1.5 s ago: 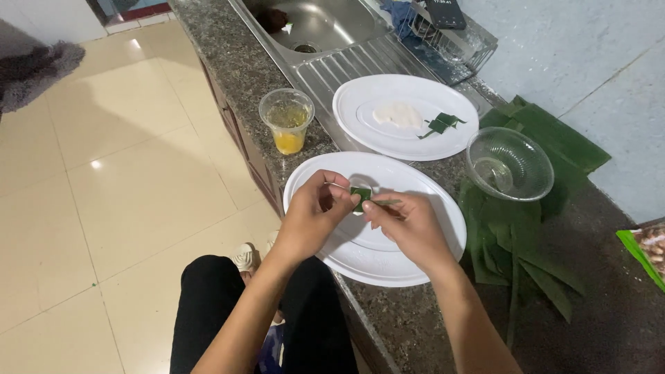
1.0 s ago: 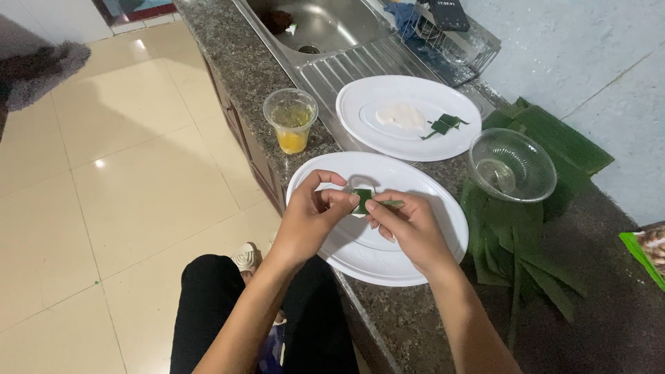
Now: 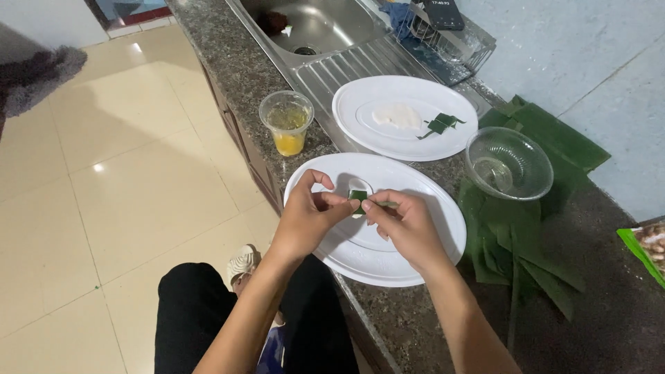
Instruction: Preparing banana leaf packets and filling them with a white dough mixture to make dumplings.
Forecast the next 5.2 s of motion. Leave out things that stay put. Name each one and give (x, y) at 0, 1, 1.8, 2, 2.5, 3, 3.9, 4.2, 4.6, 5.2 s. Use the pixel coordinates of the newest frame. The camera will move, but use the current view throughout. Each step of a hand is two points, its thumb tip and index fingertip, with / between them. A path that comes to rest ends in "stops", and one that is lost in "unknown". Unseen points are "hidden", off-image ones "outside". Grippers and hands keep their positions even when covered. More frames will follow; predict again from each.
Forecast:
small folded banana leaf packet: (357, 199) (368, 200) (367, 203) (367, 203) (376, 198) (454, 109) (444, 123) stops
left hand: (359, 206)/(337, 188) (365, 206)/(363, 188) (362, 209)/(359, 192) (362, 209)/(357, 189) (373, 203)/(363, 186) (366, 206)/(363, 189) (378, 216)/(380, 204) (386, 226)/(390, 212) (386, 226)/(391, 213) (403, 211)/(401, 190)
right hand: (366, 207)/(361, 212) (364, 225)/(370, 178) (364, 219)/(366, 187) (362, 228)/(365, 190) (384, 202)/(382, 188) (462, 107)/(459, 106) (536, 201)/(542, 192) (496, 230)/(505, 216) (497, 223)/(507, 214) (593, 162)/(593, 189)

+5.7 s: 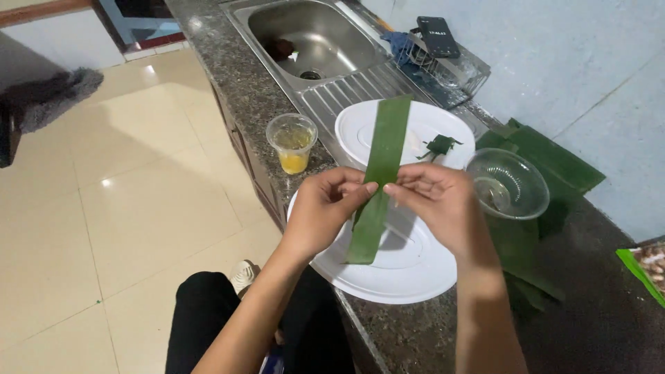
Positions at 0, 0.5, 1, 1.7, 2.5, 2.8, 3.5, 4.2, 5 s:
long green banana leaf strip: (380, 179) (368, 214) (365, 211) (366, 212) (367, 221) (366, 226) (366, 219) (369, 213) (360, 199)
left hand: (376, 191)/(374, 184) (360, 193)/(370, 189) (373, 198)/(376, 193) (377, 211)/(369, 195) (373, 211)/(388, 232) (386, 222)/(389, 236) (376, 215)/(379, 226) (369, 220)/(368, 227) (359, 215)/(356, 222)
right hand: (394, 193)/(395, 178) (382, 188)/(379, 176) (385, 180)/(376, 180) (374, 186)/(377, 167) (372, 186)/(373, 175) (370, 190)/(372, 181) (376, 189)/(375, 177) (385, 188)/(385, 177) (381, 220)/(372, 195)

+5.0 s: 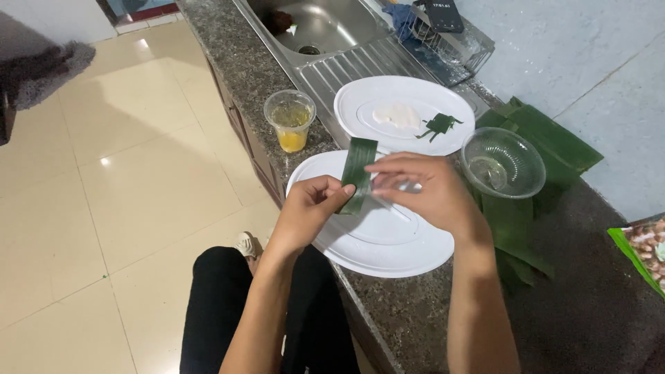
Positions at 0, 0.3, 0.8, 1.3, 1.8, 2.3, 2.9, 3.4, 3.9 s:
long green banana leaf strip: (356, 176) (356, 181) (352, 182) (347, 188) (383, 166) (360, 177) (361, 184) stops
left hand: (355, 191)/(352, 198) (357, 190)/(352, 202) (349, 172)/(351, 195) (336, 166)/(357, 183) (368, 202)/(357, 173) (364, 186)/(356, 148) (361, 177)/(361, 166) (361, 176)/(365, 169) (366, 176)/(367, 170)
right hand: (376, 196)/(368, 171) (375, 187)/(367, 182) (367, 194)/(359, 191) (365, 197)/(361, 192) (405, 141)/(409, 140) (374, 191)/(372, 154) (378, 178)/(373, 174) (375, 178)/(371, 169) (372, 179)/(370, 169)

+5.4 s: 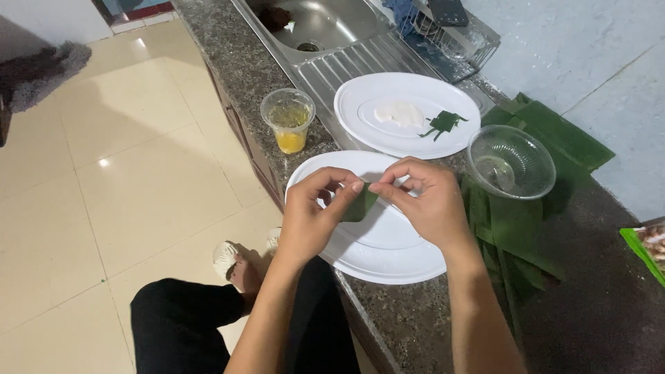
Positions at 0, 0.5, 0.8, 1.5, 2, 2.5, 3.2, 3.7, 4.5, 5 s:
long green banana leaf strip: (359, 203) (359, 204) (356, 209) (373, 201) (373, 203) (369, 201) (369, 194) (388, 203) (375, 176) (370, 201)
left hand: (361, 184)/(360, 180) (363, 187)/(361, 182) (362, 184)/(363, 182) (374, 179)/(376, 177) (374, 184)/(376, 180) (370, 185)/(371, 182) (362, 179)/(359, 177) (368, 190)/(376, 189) (370, 190)/(376, 186) (354, 164)/(376, 173)
right hand: (374, 187)/(378, 185) (374, 186)/(375, 183) (368, 185)/(367, 182) (376, 180)/(377, 174) (378, 176)/(377, 174) (383, 178)/(385, 174) (381, 189)/(389, 174) (387, 179)/(377, 174) (403, 165)/(399, 144) (389, 178)/(372, 176)

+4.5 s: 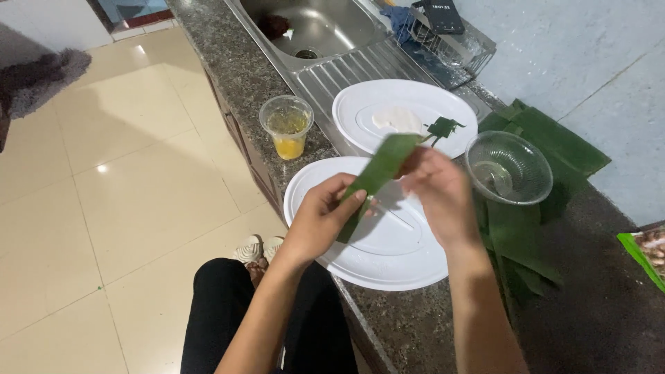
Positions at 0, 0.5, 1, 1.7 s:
long green banana leaf strip: (374, 182) (369, 206) (370, 203) (376, 189)
left hand: (369, 196)/(375, 192) (353, 169)/(376, 178) (371, 187)/(371, 184) (357, 181)/(346, 166)
right hand: (402, 171)/(398, 150) (388, 184)/(371, 181) (381, 184)/(379, 178) (375, 183)/(384, 188)

